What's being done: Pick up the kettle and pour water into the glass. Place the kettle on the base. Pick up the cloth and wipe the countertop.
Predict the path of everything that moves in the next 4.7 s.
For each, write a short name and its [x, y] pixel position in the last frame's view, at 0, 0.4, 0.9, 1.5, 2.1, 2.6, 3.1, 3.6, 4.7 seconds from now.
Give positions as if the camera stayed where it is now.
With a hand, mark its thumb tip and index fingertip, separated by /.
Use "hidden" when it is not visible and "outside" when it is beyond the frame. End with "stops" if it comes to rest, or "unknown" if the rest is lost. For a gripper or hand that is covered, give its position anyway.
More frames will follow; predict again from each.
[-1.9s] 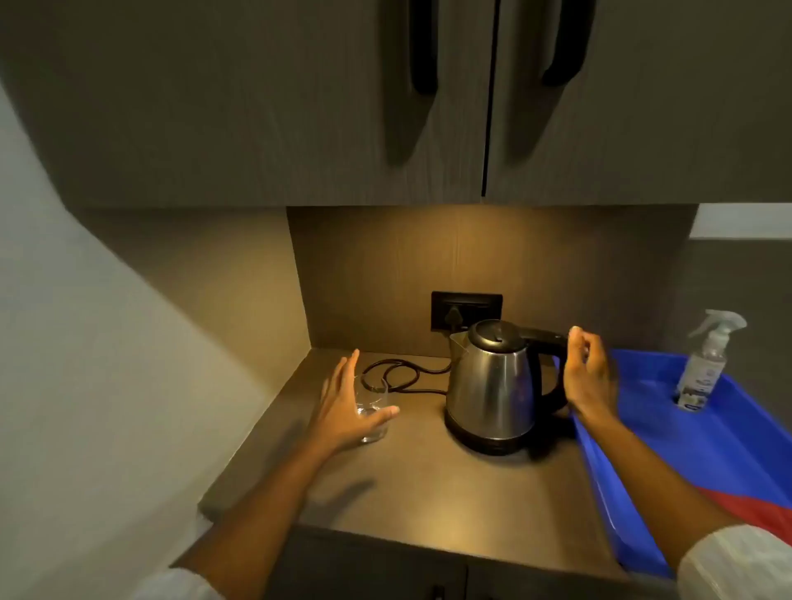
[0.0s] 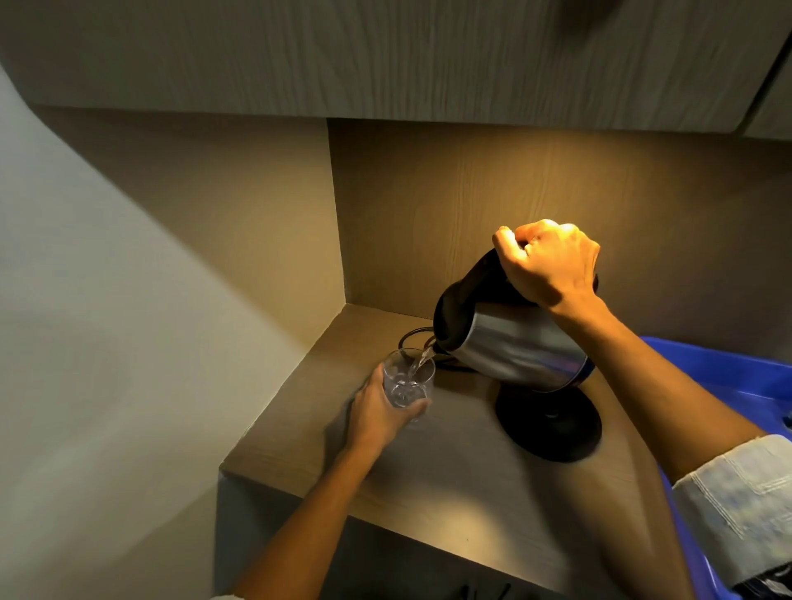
stainless steel electric kettle: [514, 329] [514, 325] [513, 318] [514, 330] [559, 370] [567, 381] [582, 378] stops
folded red cloth: outside outside outside outside outside outside outside outside [555, 450]
left hand: [430, 402]/[388, 363] [434, 404]/[391, 363] [434, 405]/[393, 360] [434, 405]/[395, 360] [431, 405]/[389, 362] [433, 406]/[389, 363] [460, 393]/[405, 340] outside [514, 444]/[503, 420]
right hand: [510, 223]/[522, 266] [503, 217]/[517, 259] [488, 213]/[515, 249] [514, 228]/[527, 269] [666, 314]/[642, 333] [687, 335]/[666, 368] [727, 370]/[705, 380] outside [566, 449]/[580, 412]

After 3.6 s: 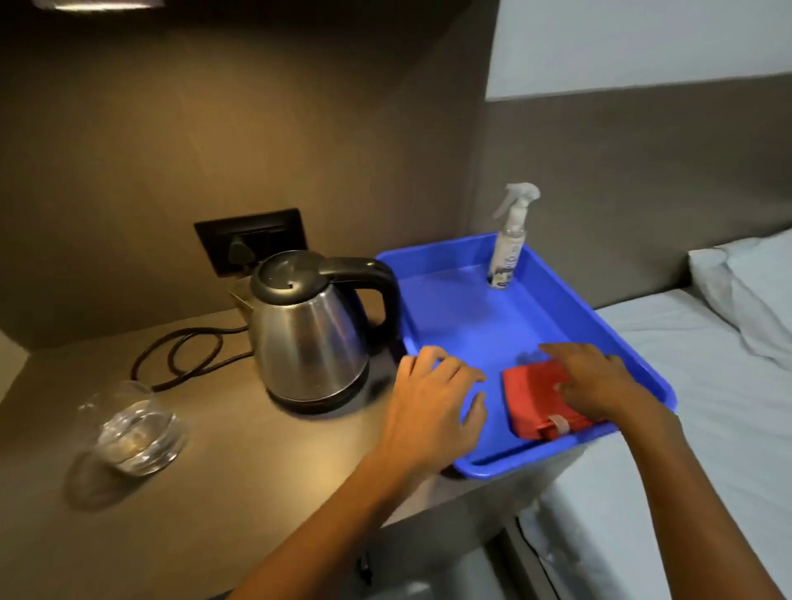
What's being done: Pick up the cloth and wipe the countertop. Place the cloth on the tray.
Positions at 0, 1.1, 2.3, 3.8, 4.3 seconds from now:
clear drinking glass: [134, 430] [134, 430] [12, 451] [111, 411] [111, 411]
folded red cloth: [547, 398] [227, 442] [131, 419] [176, 481] [466, 361]
left hand: [479, 394]/[479, 377] [235, 445]/[225, 421] [62, 449]/outside [188, 447]/[142, 386] [450, 363]/[455, 342]
right hand: [558, 383]/[541, 342] [296, 414]/[287, 375] [106, 443]/[131, 387] [201, 469]/[220, 432] [477, 339]/[484, 318]

